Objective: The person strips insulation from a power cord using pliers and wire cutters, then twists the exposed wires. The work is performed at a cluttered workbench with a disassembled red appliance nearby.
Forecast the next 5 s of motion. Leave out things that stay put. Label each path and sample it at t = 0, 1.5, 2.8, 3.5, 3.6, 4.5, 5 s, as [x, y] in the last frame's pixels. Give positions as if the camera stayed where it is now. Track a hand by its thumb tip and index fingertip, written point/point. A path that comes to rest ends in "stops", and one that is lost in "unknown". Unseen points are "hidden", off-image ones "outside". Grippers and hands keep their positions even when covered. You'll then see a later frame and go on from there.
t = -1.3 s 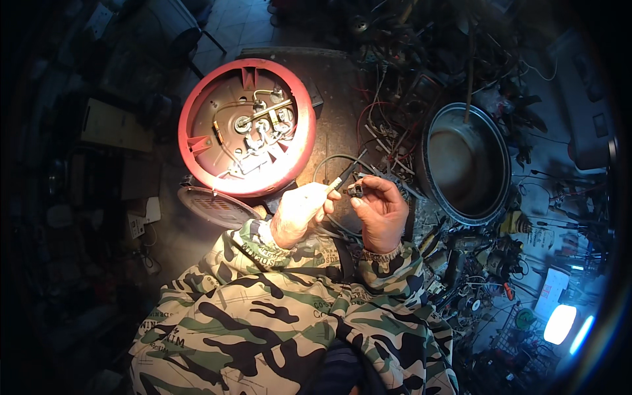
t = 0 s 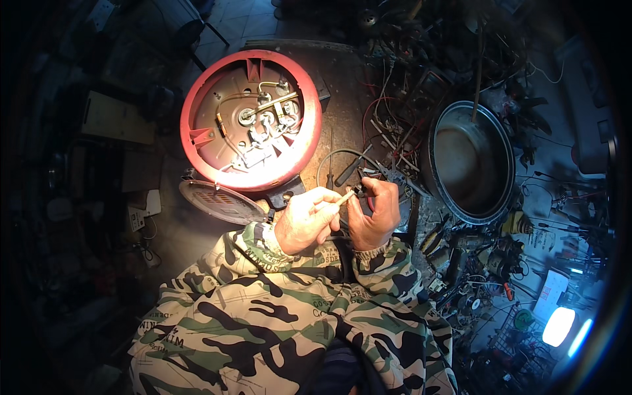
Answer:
grey power cord with plug: [343, 199] [342, 210] [347, 207] [337, 190] [335, 195] [344, 190] [348, 186]
small black cord grommet: [359, 192] [359, 206] [339, 209] [329, 199] [329, 202] stops
left hand: [335, 207]/[343, 203] [339, 216]/[340, 210] [327, 207]/[333, 202] [322, 190]/[340, 183] [325, 190]/[341, 186] [334, 211]/[343, 196] [335, 209]/[343, 195]
right hand: [354, 192]/[366, 180] [358, 215]/[359, 197] [342, 219]/[341, 201] [346, 190]/[345, 183] [345, 187]/[344, 185] [361, 169]/[356, 175] [371, 165]/[366, 169]

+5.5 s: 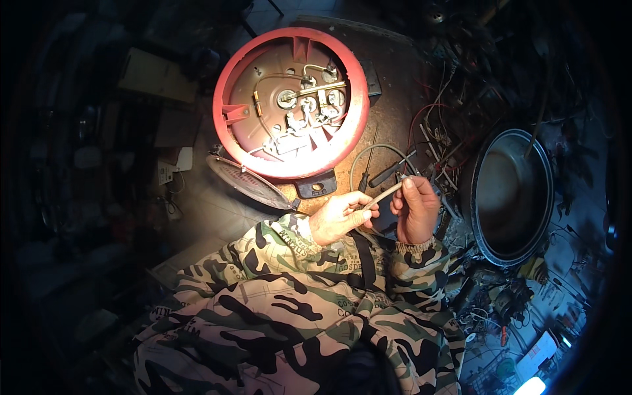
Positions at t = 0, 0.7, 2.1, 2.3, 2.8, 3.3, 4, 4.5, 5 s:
grey power cord with plug: [382, 196] [365, 192] [352, 196] [364, 174] [369, 179] [367, 183] [365, 177] [364, 173] [369, 178]
left hand: [369, 214]/[375, 208] [353, 209]/[363, 206] [345, 200]/[356, 197] [362, 181]/[373, 176] [365, 183]/[370, 184] [367, 189]/[375, 183] [360, 181]/[370, 178] [358, 176]/[367, 174] [361, 183]/[370, 181]
right hand: [408, 181]/[403, 182] [378, 202]/[376, 192] [376, 201]/[385, 190] [388, 206]/[396, 197] [429, 212]/[437, 207] [414, 211]/[421, 209] [398, 227]/[401, 223] [394, 277]/[400, 276] [475, 267]/[492, 267]

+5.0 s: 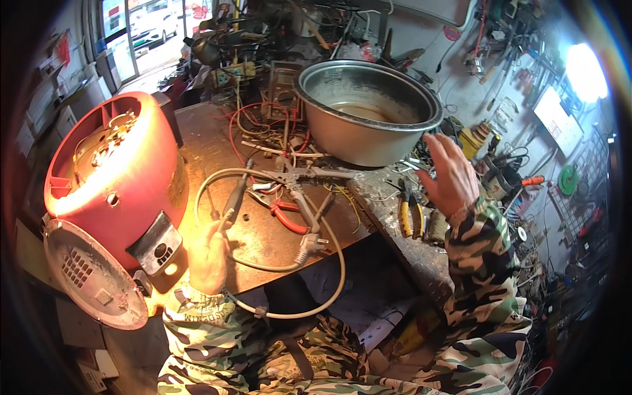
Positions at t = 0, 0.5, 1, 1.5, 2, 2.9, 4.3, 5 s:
grey power cord with plug: [223, 222] [219, 224] [206, 217] [206, 216] [216, 219] [212, 218] [218, 221] [217, 221]
small black cord grommet: [260, 312] [256, 312] [241, 302] [238, 303] [261, 309] [263, 310] stops
grey-handled wire stripper: [292, 178] [292, 178] [292, 178] [292, 178] [292, 178] [292, 178] [266, 233] [268, 235]
left hand: [219, 234]/[228, 227] [217, 234]/[226, 224] [205, 224]/[213, 215] [204, 226]/[211, 218] [215, 227]/[223, 219] [209, 226]/[222, 226] [220, 226]/[227, 211] [218, 229]/[222, 210]
right hand: [422, 172]/[428, 139] [470, 190]/[475, 169] [513, 250]/[518, 249] [482, 266]/[491, 269] [428, 259]/[434, 243] [309, 211]/[327, 168] [304, 252]/[288, 217] [303, 252]/[291, 214]

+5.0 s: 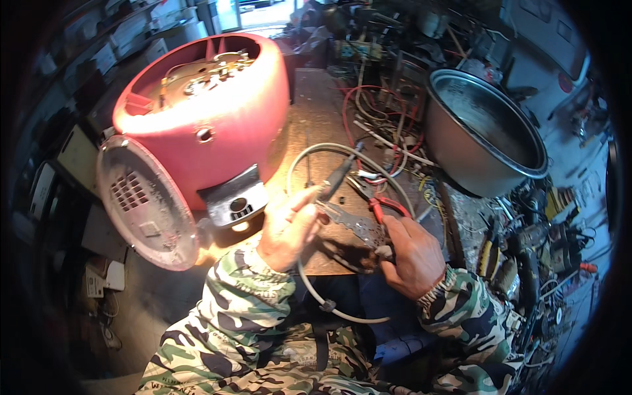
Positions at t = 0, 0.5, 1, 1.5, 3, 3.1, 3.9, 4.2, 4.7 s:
grey power cord with plug: [314, 196] [313, 191] [307, 194] [305, 195] [325, 202] [326, 202] [292, 218] [271, 309] [282, 337]
small black cord grommet: [328, 305] [330, 304] [324, 303] [320, 304] [329, 305] [329, 305] [321, 319] hidden hidden
grey-handled wire stripper: [363, 229] [424, 210] [415, 205] stops
dark metal scissors: hidden hidden hidden hidden hidden hidden [482, 176] [314, 289] [308, 325]
left hand: [313, 205]/[322, 185] [310, 200]/[320, 194] [310, 203]/[320, 200] [304, 204]/[312, 200] [328, 213]/[334, 209] [327, 213]/[333, 209] [298, 233]/[311, 220] [299, 315]/[301, 286] [304, 342]/[309, 333]
right hand: [388, 258]/[392, 215] [420, 220]/[443, 195] [484, 181]/[502, 144] [528, 173]/[545, 168] [528, 169]/[534, 163] [533, 167]/[538, 164] [514, 232]/[509, 226] [358, 304]/[361, 300] [324, 347]/[313, 336]

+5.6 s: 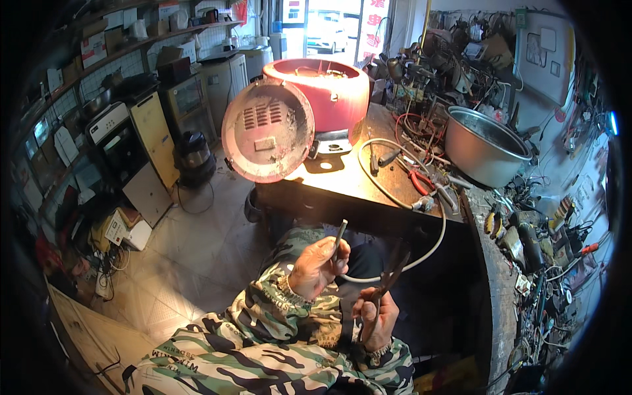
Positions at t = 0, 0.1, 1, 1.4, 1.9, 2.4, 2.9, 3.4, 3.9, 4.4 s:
grey power cord with plug: [339, 239] [338, 237] [352, 265] [366, 257] [380, 228] [383, 221] [384, 219] [385, 222] [383, 217] [381, 216]
dark metal scissors: [387, 281] [375, 294] [355, 289] [363, 282] [373, 255] [375, 248] [376, 248] [378, 252] [381, 249] [382, 246]
left hand: [329, 242]/[345, 248] [329, 245]/[343, 251] [338, 270]/[346, 265] [354, 263]/[358, 253] [367, 230]/[370, 223] [371, 225]/[374, 217] [373, 222]/[374, 213] [373, 220]/[372, 229] [369, 216]/[373, 225] [371, 217]/[375, 221]
right hand: [360, 300]/[364, 293] [353, 305]/[360, 297] [337, 303]/[361, 302] [351, 289]/[365, 296] [356, 262]/[372, 262] [363, 252]/[373, 250] [364, 250]/[374, 250] [373, 259]/[383, 246] [376, 258]/[387, 248] [383, 253]/[391, 241]

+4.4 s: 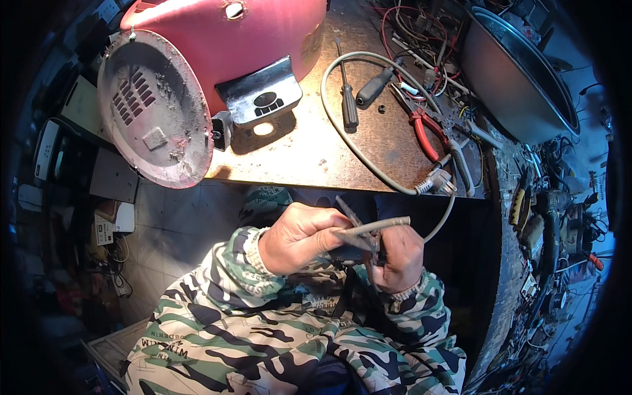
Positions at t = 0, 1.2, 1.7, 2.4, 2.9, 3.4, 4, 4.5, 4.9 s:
grey power cord with plug: [365, 228] [369, 226] [367, 201] [364, 199] [357, 197] [362, 188] [369, 195] stops
dark metal scissors: [369, 245] [377, 236] [378, 228] [379, 228] [366, 233] [369, 228] [378, 227] stops
left hand: [348, 239]/[356, 234] [341, 218]/[352, 239] [350, 217]/[352, 207] [354, 226]/[354, 211] [365, 231]/[346, 210] [368, 220]/[346, 206] [342, 211]/[349, 196] stops
right hand: [371, 254]/[382, 241] [382, 239]/[391, 229] [380, 239]/[388, 231] [380, 239]/[388, 231] [360, 251]/[367, 252] [359, 247]/[364, 246] [372, 241]/[388, 234] [371, 243]/[387, 239] [376, 242]/[390, 238]

